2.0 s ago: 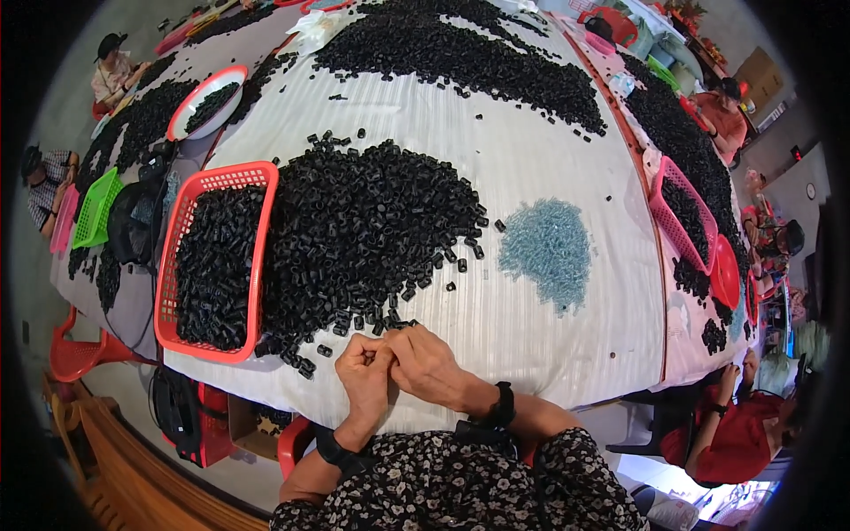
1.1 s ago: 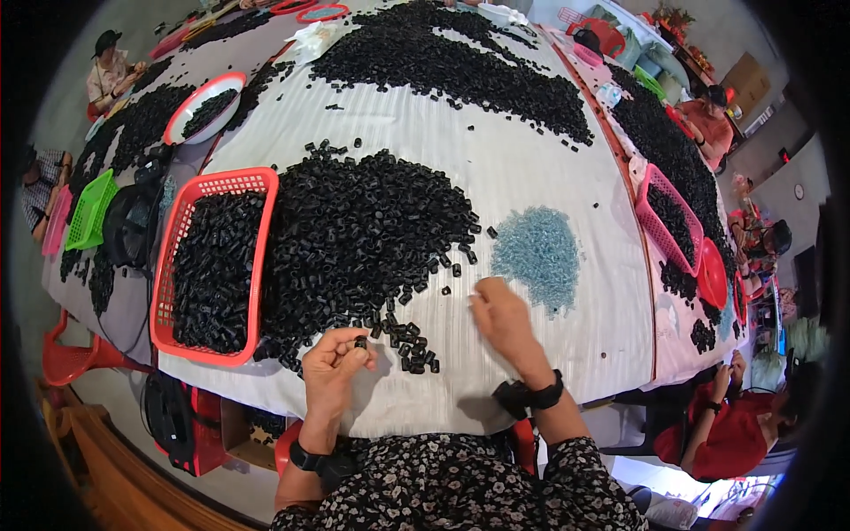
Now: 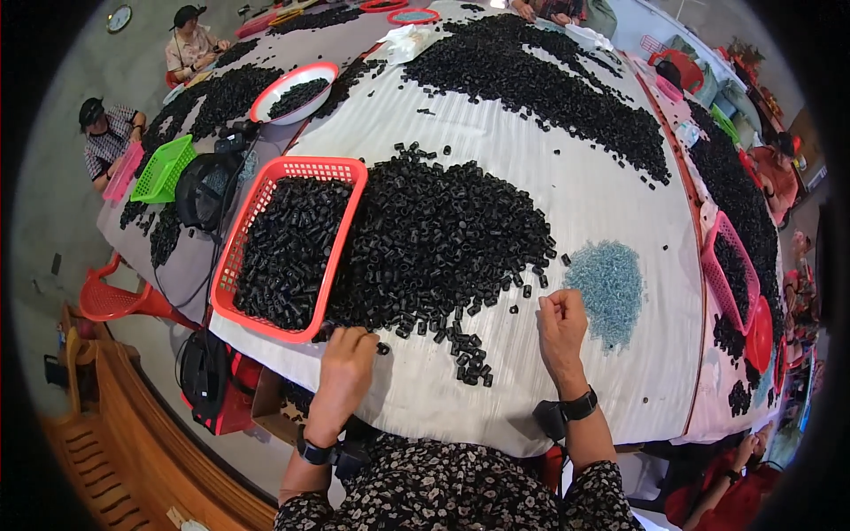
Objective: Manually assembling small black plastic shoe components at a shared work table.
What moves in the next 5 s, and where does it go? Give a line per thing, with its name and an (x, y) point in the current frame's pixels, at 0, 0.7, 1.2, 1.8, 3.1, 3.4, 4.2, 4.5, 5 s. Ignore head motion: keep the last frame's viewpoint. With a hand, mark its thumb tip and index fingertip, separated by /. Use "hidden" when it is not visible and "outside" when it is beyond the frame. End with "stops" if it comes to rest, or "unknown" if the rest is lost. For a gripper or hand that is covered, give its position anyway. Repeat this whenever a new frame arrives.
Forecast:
small black plastic sleeve: hidden (452, 350) (449, 350) (439, 351) (448, 374) (449, 376) (444, 354) (443, 348) (450, 351)
tiny translucent blue ring: hidden (502, 319) (453, 344) hidden hidden hidden hidden hidden hidden
left hand: (365, 350)/(372, 342) (449, 358)/(455, 341) (441, 353)/(444, 343) (436, 355)/(436, 349) (442, 371)/(443, 371) (444, 374)/(447, 372) (437, 357)/(444, 348) (434, 349)/(439, 340) (440, 353)/(446, 347)
right hand: (542, 301)/(549, 304) (508, 319)/(507, 312) (460, 343)/(455, 339) (450, 350)/(451, 348) (454, 375)/(461, 372) (452, 375)/(466, 370) (511, 307)/(515, 304) (482, 334)/(472, 323) (462, 349)/(457, 341)

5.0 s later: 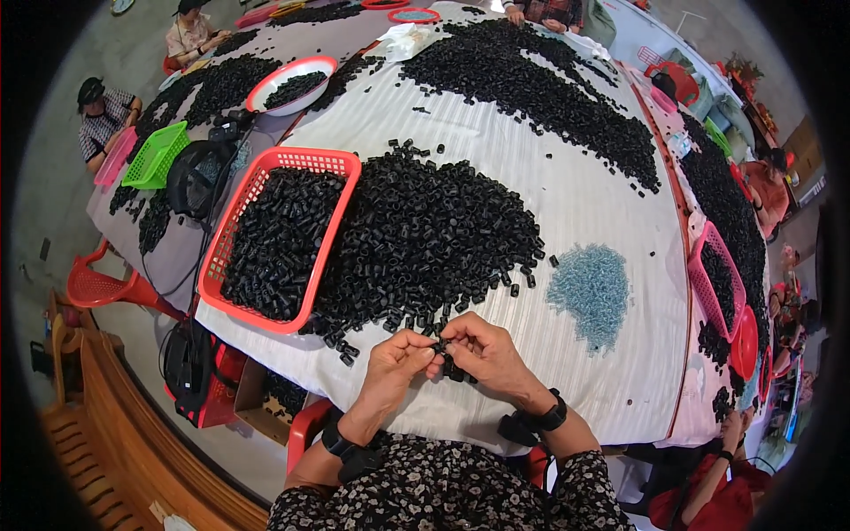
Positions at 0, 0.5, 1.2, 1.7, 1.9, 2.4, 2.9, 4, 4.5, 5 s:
small black plastic sleeve: (438, 348) hidden hidden hidden hidden hidden (388, 326) hidden hidden hidden
left hand: (429, 349)/(435, 344) (435, 353)/(436, 349) (434, 347)/(431, 355) (432, 346)/(431, 347) (431, 346)/(429, 347) (435, 347)/(435, 352) (388, 333)/(387, 317) (384, 336)/(390, 322) (388, 337)/(381, 332) (465, 440)/(469, 425)
right hand: (451, 346)/(446, 338) (438, 360)/(437, 344) (436, 359)/(436, 341) (435, 356)/(437, 331) (435, 356)/(438, 329) (440, 355)/(437, 338) (521, 312)/(525, 304) (491, 302)/(496, 300) (497, 298)/(498, 296) (491, 303)/(492, 303)

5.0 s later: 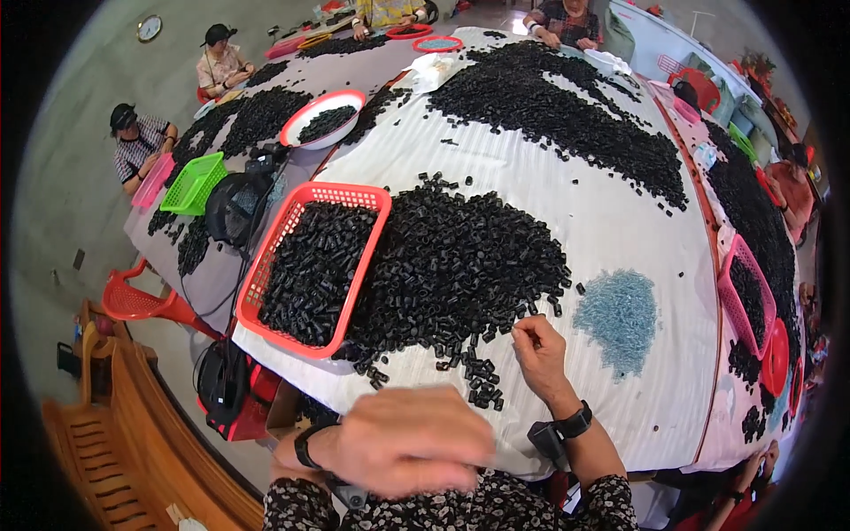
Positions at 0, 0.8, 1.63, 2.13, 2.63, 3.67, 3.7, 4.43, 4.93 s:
small black plastic sleeve: hidden hidden hidden (434, 340) (458, 355) (450, 364) (449, 365) (453, 368) (415, 356)
tiny translucent blue ring: hidden hidden (515, 325) (515, 324) (461, 345) hidden hidden hidden hidden
left hand: (473, 460)/(476, 446) outside (424, 358)/(441, 348) (429, 347)/(433, 338) (456, 363)/(458, 351) (452, 369)/(453, 357) (452, 369)/(452, 357) (448, 371)/(454, 364) (409, 360)/(414, 355)
right hand: (517, 331)/(518, 331) (514, 332)/(515, 332) (517, 329)/(520, 329) (517, 328)/(517, 325) (468, 348)/(468, 343) (461, 367)/(466, 365) (461, 366)/(465, 365) (458, 361)/(463, 365) (452, 372)/(441, 365)

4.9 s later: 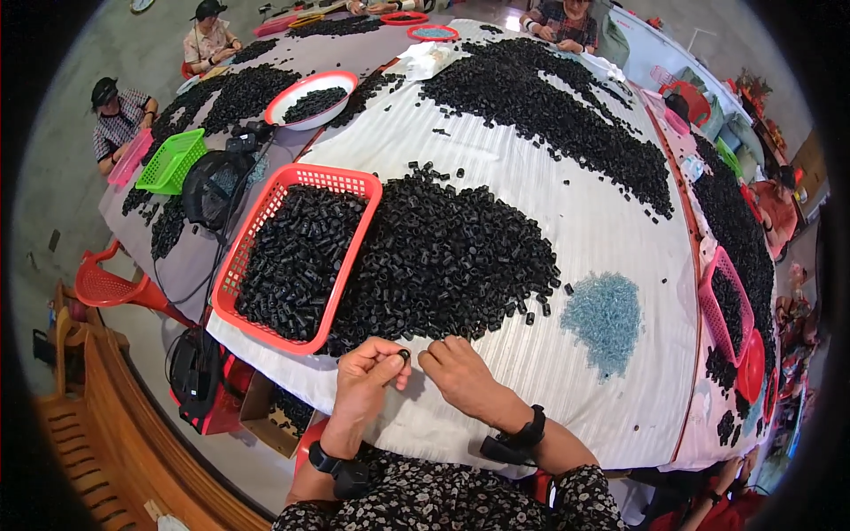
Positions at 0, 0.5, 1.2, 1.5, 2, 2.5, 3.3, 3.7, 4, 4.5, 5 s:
small black plastic sleeve: (404, 354) (398, 352) (394, 352) (405, 353) (433, 379) (403, 357) (418, 367) (428, 359) (431, 346) (433, 359) (440, 357)
left hand: (397, 358)/(403, 353) (392, 355)/(398, 352) (390, 354)/(394, 353) (399, 355)/(404, 355) (426, 376)/(435, 377) (401, 354)/(407, 355) (413, 363)/(422, 364) (423, 354)/(430, 357) (420, 342)/(428, 345) (426, 359)/(432, 358) (432, 358)/(438, 354)
right hand: (438, 369)/(427, 362) (455, 345)/(457, 339) (472, 348)/(471, 346) (458, 352)/(452, 343) (470, 345)/(459, 335) (492, 361)/(500, 348) (485, 347)/(480, 339) (488, 341)/(482, 335) (492, 335)/(490, 331) (476, 337)/(478, 335) (476, 341)/(464, 332)

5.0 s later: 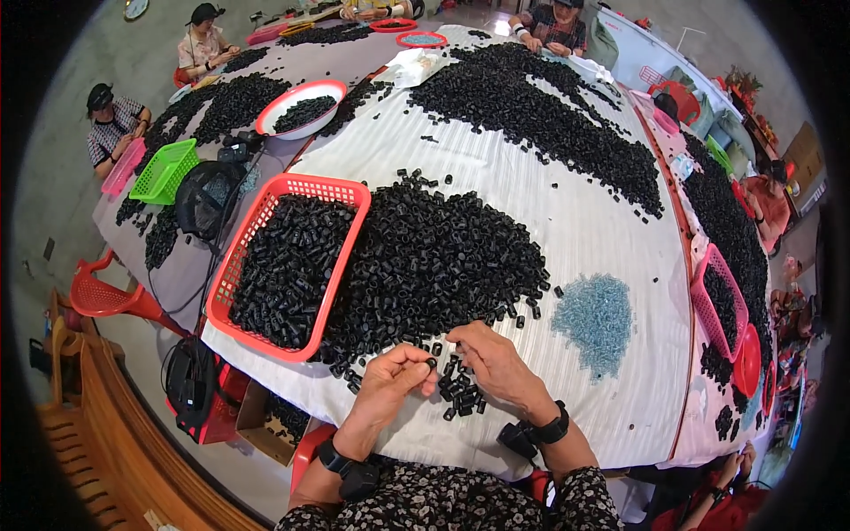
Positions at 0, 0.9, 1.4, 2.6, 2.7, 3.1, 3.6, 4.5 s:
left hand: (424, 364)/(430, 360) (433, 369)/(436, 363) (432, 372)/(436, 365) (422, 366)/(422, 373) (419, 365)/(420, 371) (418, 371)/(421, 373) (397, 344)/(397, 344) (419, 359)/(425, 351)
right hand: (468, 346)/(455, 337) (449, 362)/(448, 356) (452, 364)/(447, 361) (431, 378)/(431, 359) (428, 378)/(429, 357) (428, 378)/(425, 357) (467, 358)/(477, 339) (558, 342)/(555, 332)

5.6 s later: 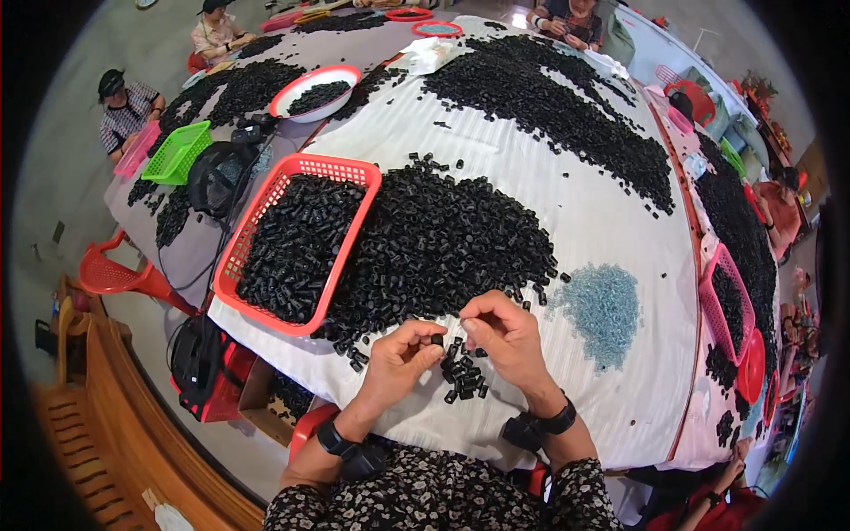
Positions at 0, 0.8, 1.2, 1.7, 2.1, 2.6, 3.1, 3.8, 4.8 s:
small black plastic sleeve: (437, 340) (432, 341) (443, 351) (435, 372) (437, 381) (445, 382) (439, 376) (429, 358) hidden
tiny translucent blue ring: (461, 320) (453, 332) (448, 347) hidden hidden hidden hidden hidden hidden
left hand: (441, 348)/(444, 330) (425, 335)/(430, 332) (433, 349)/(433, 346) (430, 375)/(426, 370) (432, 378)/(428, 377) (438, 380)/(439, 378) (430, 374)/(429, 372) (422, 360)/(423, 351) (427, 359)/(424, 360)
right hand: (468, 324)/(466, 316) (456, 334)/(457, 329) (453, 346)/(453, 345) (440, 374)/(450, 371) (442, 384)/(455, 378) (485, 315)/(481, 310) (486, 311)/(487, 310) (450, 348)/(448, 343) (430, 373)/(429, 350)

